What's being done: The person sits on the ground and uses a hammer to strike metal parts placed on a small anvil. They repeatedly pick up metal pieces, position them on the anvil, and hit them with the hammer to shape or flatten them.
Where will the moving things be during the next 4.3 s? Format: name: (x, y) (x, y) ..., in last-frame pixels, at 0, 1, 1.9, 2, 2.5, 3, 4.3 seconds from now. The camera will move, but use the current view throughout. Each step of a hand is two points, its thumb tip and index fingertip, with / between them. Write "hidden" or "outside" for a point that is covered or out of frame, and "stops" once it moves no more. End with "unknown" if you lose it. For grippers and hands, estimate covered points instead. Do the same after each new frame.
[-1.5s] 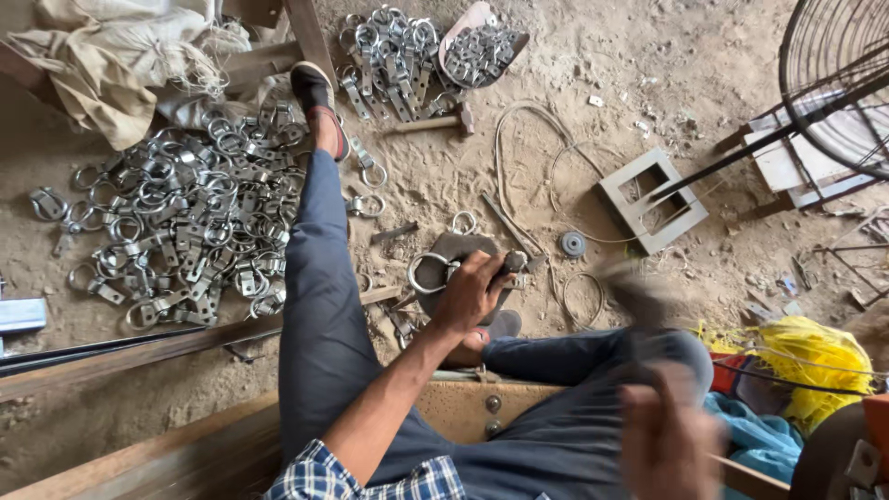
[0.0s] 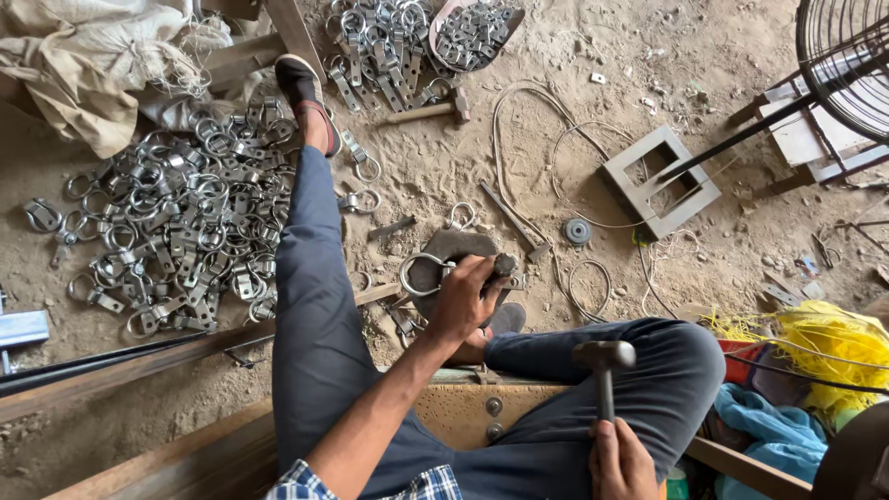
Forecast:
dark-handled hammer: (606, 396) (616, 392) (623, 386) (622, 386) (603, 374) (748, 472) (634, 405)
steel punch: (496, 272) (469, 295) (483, 285) (483, 283) (506, 285) stops
metal ring with strap bracket: (439, 275) (453, 283) (461, 269) (460, 269) (456, 277) stops
left hand: (510, 278)/(504, 268) (483, 317)/(478, 306) (511, 293)/(507, 276) stops
right hand: (604, 422)/(588, 429) (626, 440)/(620, 421) (631, 404)/(599, 409) (630, 403)/(599, 409) (599, 397)/(582, 416) (617, 390)/(619, 390) (653, 428)/(614, 436)

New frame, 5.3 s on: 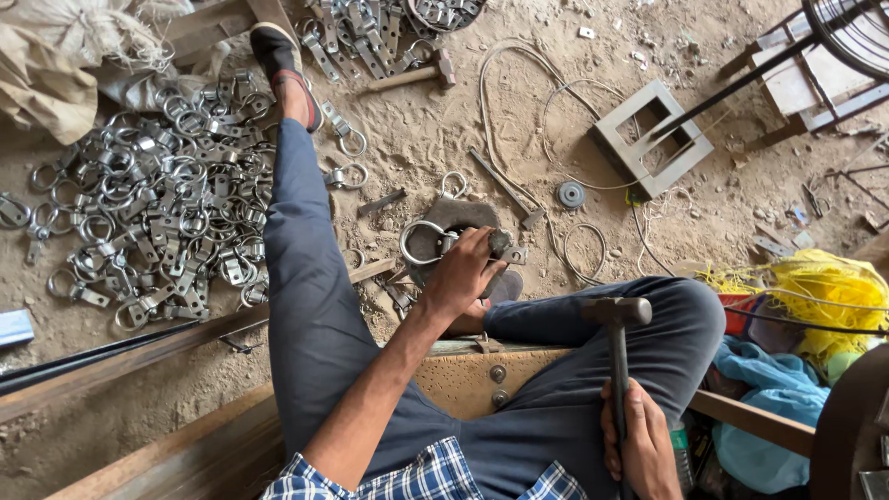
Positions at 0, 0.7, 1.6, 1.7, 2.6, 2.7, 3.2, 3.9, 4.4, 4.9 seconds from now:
dark-handled hammer: (618, 364) (619, 361) (565, 295) (583, 308) (623, 364) (628, 366) (629, 358) (624, 350) (617, 356) (593, 331)
steel punch: (495, 247) (493, 249) (506, 260) (500, 266) (457, 396) (459, 394) (478, 304) (479, 218) (486, 226) (493, 238)
left hand: (505, 268)/(501, 245) (510, 263)/(497, 246) (512, 267)/(508, 244) (509, 266)/(506, 241) (423, 392)/(420, 405) (423, 389)/(420, 404) (482, 342)/(479, 314) (500, 234)/(495, 223) (501, 240)/(494, 226) (500, 246)/(496, 227)
right hand: (636, 382)/(601, 393) (636, 380)/(601, 392) (563, 337)/(572, 332) (591, 356)/(575, 362) (636, 389)/(617, 406) (639, 387)/(619, 403) (642, 389)/(622, 398) (636, 371)/(617, 392) (638, 375)/(617, 392) (602, 361)/(590, 377)

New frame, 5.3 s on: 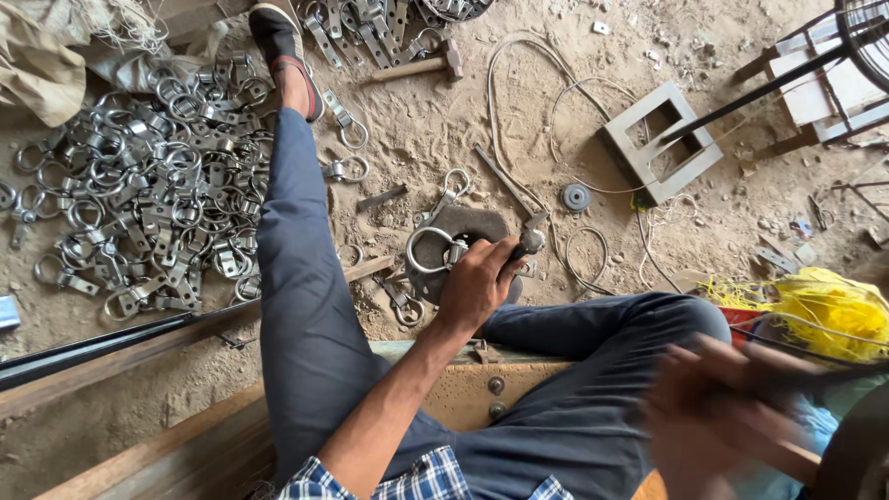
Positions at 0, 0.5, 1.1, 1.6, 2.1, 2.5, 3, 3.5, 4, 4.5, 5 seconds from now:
dark-handled hammer: (806, 381) (637, 373) (652, 379) (661, 380) (656, 379) (633, 380) (741, 399) (590, 383) (632, 389) stops
steel punch: (522, 249) (518, 251) (484, 272) (492, 280) (487, 284) (497, 287) (510, 282) (497, 299) (455, 406) (466, 425) (450, 432)
metal ring with strap bracket: (453, 253) (453, 253) (459, 256) (472, 255) (461, 257) stops
left hand: (525, 262)/(519, 240) (524, 263)/(514, 243) (501, 276)/(497, 257) (505, 286)/(502, 265) (502, 288)/(502, 268) (501, 281)/(507, 273) (504, 284)/(511, 257) (495, 301)/(504, 271) (448, 411)/(447, 400) (446, 415)/(446, 426) (466, 353)/(470, 352)
right hand: (628, 357)/(618, 365) (651, 417)/(617, 409) (665, 408)/(631, 422) (675, 410)/(636, 423) (672, 407)/(634, 422) (638, 414)/(612, 426) (691, 460)/(691, 432) (608, 413)/(602, 409) (636, 425)/(615, 433) (638, 425)/(619, 435) (642, 421)/(619, 433)

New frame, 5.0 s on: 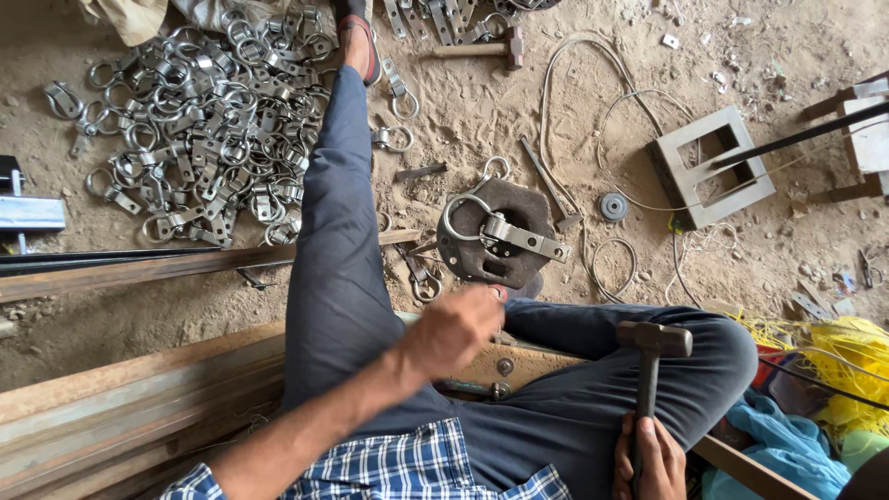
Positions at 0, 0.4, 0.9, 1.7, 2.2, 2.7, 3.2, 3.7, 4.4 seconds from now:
left hand: (488, 318)/(492, 318) (438, 224)/(454, 215) (462, 228)/(462, 220) (548, 202)/(543, 195) (523, 208)/(538, 196) (449, 259)/(405, 212) (489, 298)/(437, 218) (478, 293)/(438, 208) (436, 218)/(438, 209)

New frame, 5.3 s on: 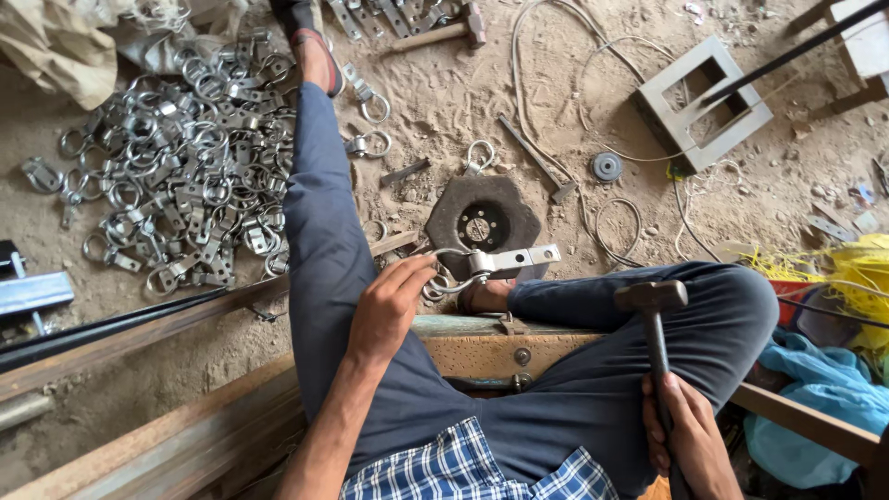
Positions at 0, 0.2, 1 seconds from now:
metal ring with strap bracket: (486, 262) (483, 267) (490, 234)
left hand: (418, 284)/(431, 270) (413, 279)/(429, 264) (428, 230)/(428, 219)

